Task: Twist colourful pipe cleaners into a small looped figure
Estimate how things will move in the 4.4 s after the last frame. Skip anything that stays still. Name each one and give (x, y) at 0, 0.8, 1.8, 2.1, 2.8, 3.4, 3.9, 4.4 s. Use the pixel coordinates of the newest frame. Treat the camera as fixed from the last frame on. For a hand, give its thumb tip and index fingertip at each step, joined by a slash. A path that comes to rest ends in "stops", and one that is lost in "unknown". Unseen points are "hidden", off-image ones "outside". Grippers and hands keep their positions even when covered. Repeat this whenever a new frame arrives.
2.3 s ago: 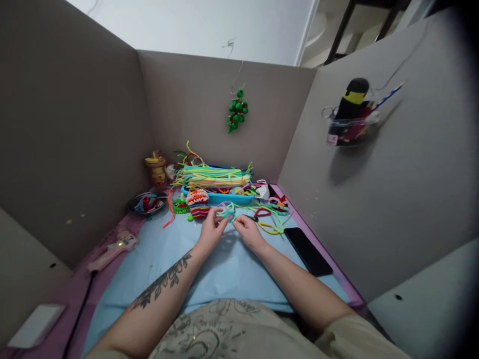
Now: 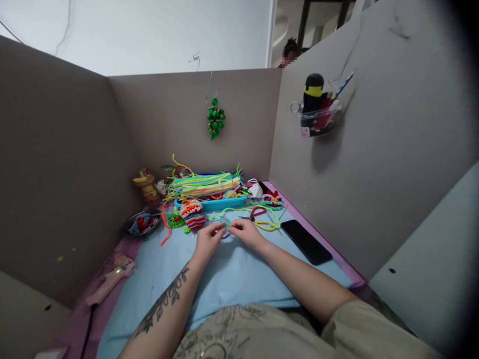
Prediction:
pink and teal pipe cleaner figure: (225, 228) (213, 217) (223, 218) (225, 218) (226, 219) (216, 214) (218, 215) (209, 216)
left hand: (225, 230)/(226, 224) (208, 219)/(206, 214) (220, 224)/(218, 220) (221, 225)/(219, 220) (222, 225)/(220, 219) (213, 220)/(211, 215) (213, 221)/(211, 215) (206, 218)/(203, 212)
right hand: (228, 228)/(228, 231) (244, 215)/(246, 220) (235, 210)/(234, 212) (247, 200)/(248, 205) (228, 224)/(232, 225) (213, 238)/(214, 242) (211, 239)/(214, 243) (210, 257)/(218, 266)

